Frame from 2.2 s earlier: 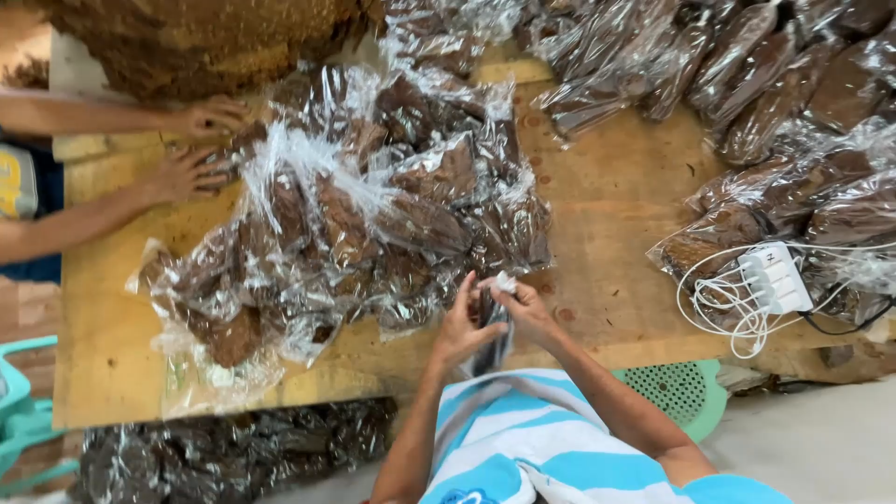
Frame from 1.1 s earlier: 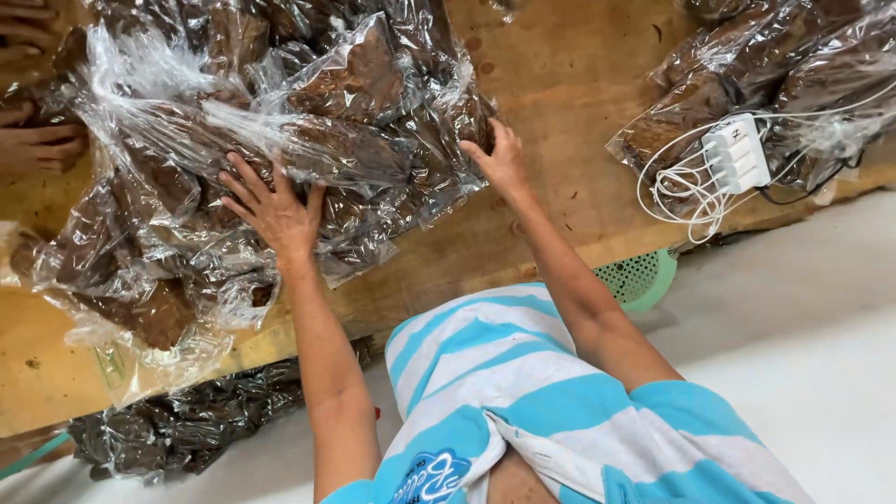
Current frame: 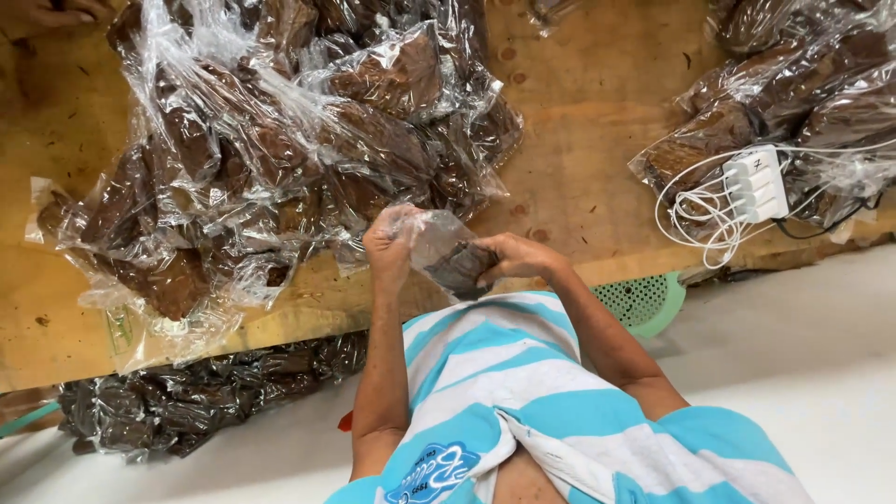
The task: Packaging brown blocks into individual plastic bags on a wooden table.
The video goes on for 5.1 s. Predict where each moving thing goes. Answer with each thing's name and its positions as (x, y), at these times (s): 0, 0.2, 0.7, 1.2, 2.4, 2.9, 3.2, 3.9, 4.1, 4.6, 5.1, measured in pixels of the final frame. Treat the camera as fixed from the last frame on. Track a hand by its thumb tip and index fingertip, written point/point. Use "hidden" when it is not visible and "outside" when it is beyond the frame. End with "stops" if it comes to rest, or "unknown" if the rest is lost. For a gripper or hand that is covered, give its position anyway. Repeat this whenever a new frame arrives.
brown block in loose clear plastic bag: (455, 262) (425, 242) (406, 197) stops
brown block in knotted clear plastic bag: hidden hidden hidden (355, 47) (462, 263) stops
left hand: (417, 220)/(416, 210) (362, 178)/(357, 173) (369, 14)/(390, 3) (377, 29)/(368, 29) (471, 242)/(473, 227) (472, 241)/(469, 241) (474, 238)/(465, 235) (475, 241)/(480, 232) (471, 249)/(476, 242) (471, 252)/(470, 247) (444, 224)/(450, 223)
right hand: (477, 285)/(473, 264) (460, 268)/(457, 231) (499, 247)/(504, 240) (495, 239)/(497, 230) (474, 235)/(472, 229) (475, 240)/(471, 233) (470, 242)/(472, 239) (481, 238)/(485, 236) (477, 247)/(477, 249) (477, 249)/(476, 247) (479, 260)/(478, 264)

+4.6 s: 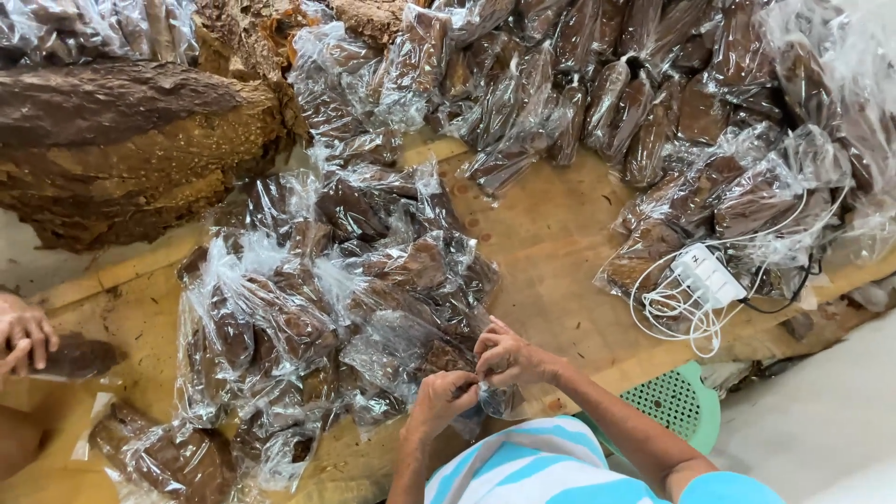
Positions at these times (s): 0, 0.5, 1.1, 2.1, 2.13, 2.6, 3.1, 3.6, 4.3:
brown block in knotted clear plastic bag: (483, 400) (478, 400) (491, 406) (479, 382) (480, 380) (489, 390) (475, 379) (478, 398) (496, 422)
left hand: (478, 387)/(477, 383) (451, 367)/(456, 365) (447, 374)/(449, 377) (476, 386)/(471, 372) (475, 385)/(469, 376) (487, 396)/(485, 394) (470, 385)/(469, 374) (468, 409)/(449, 357) (418, 383)/(421, 368)
right hand: (482, 382)/(481, 381) (486, 392)/(486, 396) (476, 401)/(468, 393) (531, 268)/(531, 260) (531, 272)/(528, 258) (487, 316)/(477, 329) (489, 360)/(463, 331) (462, 389)/(447, 393) (470, 426)/(460, 429)

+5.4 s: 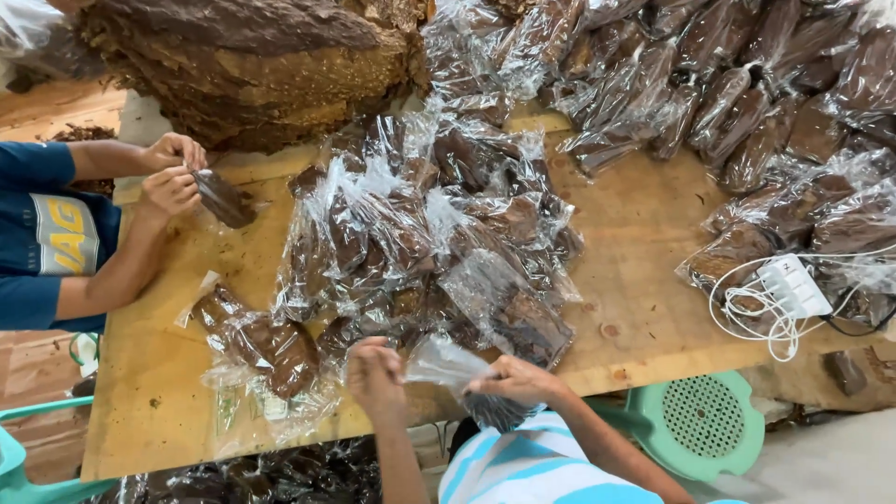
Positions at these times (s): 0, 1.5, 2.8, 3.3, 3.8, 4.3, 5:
brown block in knotted clear plastic bag: (490, 399) (575, 361) (593, 348) (621, 345) (572, 236) (539, 377) (558, 328)
left hand: (368, 340)/(382, 347) (581, 328)/(589, 322) (558, 323)/(537, 344) (552, 296)/(544, 320) (591, 333)/(588, 347) (583, 339)/(583, 334) (553, 297)/(557, 311)
right hand: (474, 389)/(461, 397) (540, 403)/(542, 413) (562, 356)/(562, 355) (585, 328)/(592, 338) (596, 296)/(587, 287) (586, 356)/(602, 359) (561, 302)/(553, 290)

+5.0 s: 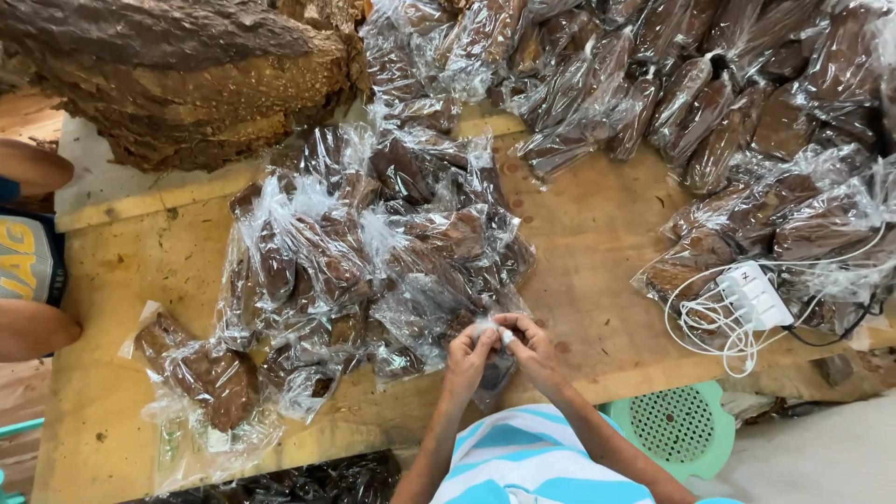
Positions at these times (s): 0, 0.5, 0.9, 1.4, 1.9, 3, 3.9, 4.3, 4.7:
brown block in loose clear plastic bag: (437, 308) (437, 308) (437, 308) (437, 308) (437, 308) (437, 308) (456, 374) (462, 349) (503, 365)
brown block in knotted clear plastic bag: (493, 364) (496, 369) (497, 368) (495, 366) (486, 351) (364, 409) outside hidden hidden
left hand: (493, 327)/(498, 341) (501, 340)/(498, 333) (488, 335)/(488, 335) (493, 343)/(491, 335) (468, 355)/(469, 356) (354, 425)/(354, 430) outside (427, 367)/(412, 352) (502, 352)/(492, 353)
right hand: (502, 331)/(495, 318) (499, 328)/(495, 321) (494, 332)/(493, 332) (494, 332)/(492, 333) (482, 377)/(482, 325) (475, 337)/(482, 322) (463, 362)/(460, 351) (462, 347)/(462, 347) (485, 378)/(481, 363)

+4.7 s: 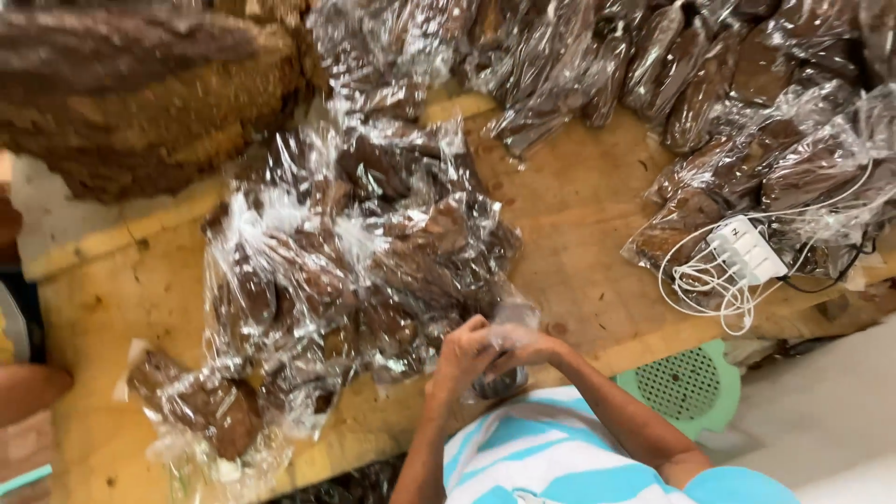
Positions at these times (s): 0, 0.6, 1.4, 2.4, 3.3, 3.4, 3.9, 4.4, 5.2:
brown block in loose clear plastic bag: (504, 361) (518, 366) (519, 385) (528, 393) (527, 394) (527, 394) (546, 388) (564, 399) (499, 304)
left hand: (502, 344)/(492, 348) (441, 295)/(447, 296) (453, 372)/(458, 374) (448, 373)/(441, 379) (458, 364)/(456, 369) (460, 364)/(456, 368) (521, 381)/(528, 341) (511, 378)/(487, 386) (510, 389)/(512, 400)
right hand: (489, 372)/(483, 357) (466, 351)/(473, 366) (477, 388)/(478, 385) (471, 391)/(488, 401) (478, 380)/(491, 395) (476, 374)/(487, 385) (512, 356)/(491, 349) (517, 378)/(535, 379) (514, 342)/(504, 333)

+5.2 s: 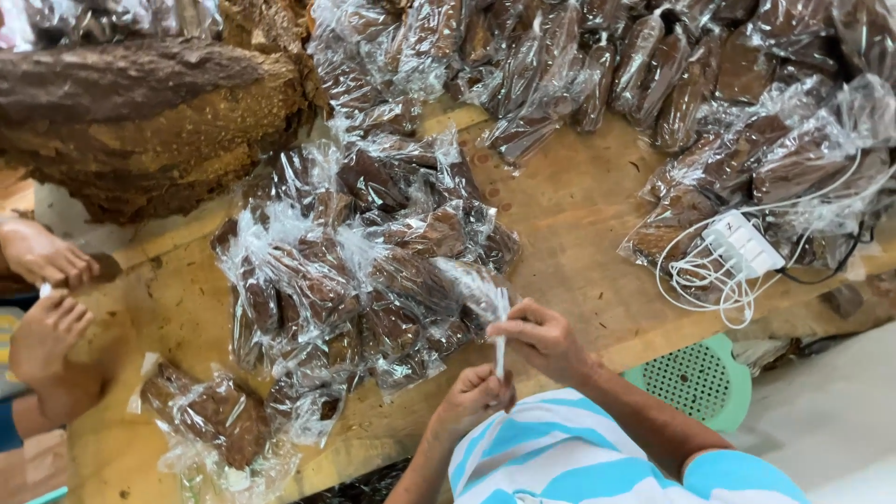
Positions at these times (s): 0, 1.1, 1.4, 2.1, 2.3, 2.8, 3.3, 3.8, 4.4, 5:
brown block in loose clear plastic bag: (473, 291) (492, 340) (493, 336) (490, 344) (488, 346) (496, 350) (494, 359) (491, 364) (480, 364) (506, 373)
left hand: (501, 385)/(503, 396) (487, 326)/(480, 346) (493, 328)/(494, 336) (484, 337)/(483, 335) (474, 338)/(477, 336) (480, 340)/(480, 334) (467, 343)/(462, 337) (468, 355)/(462, 354) (469, 362)/(467, 368) (453, 355)/(446, 363)
right hand: (501, 336)/(491, 328) (498, 341)/(492, 332) (497, 328)/(487, 320) (487, 332)/(486, 330) (479, 335)/(479, 334) (481, 326)/(480, 333) (464, 336)/(466, 335) (461, 355)/(468, 354) (473, 392)/(462, 356) (477, 378)/(486, 361)

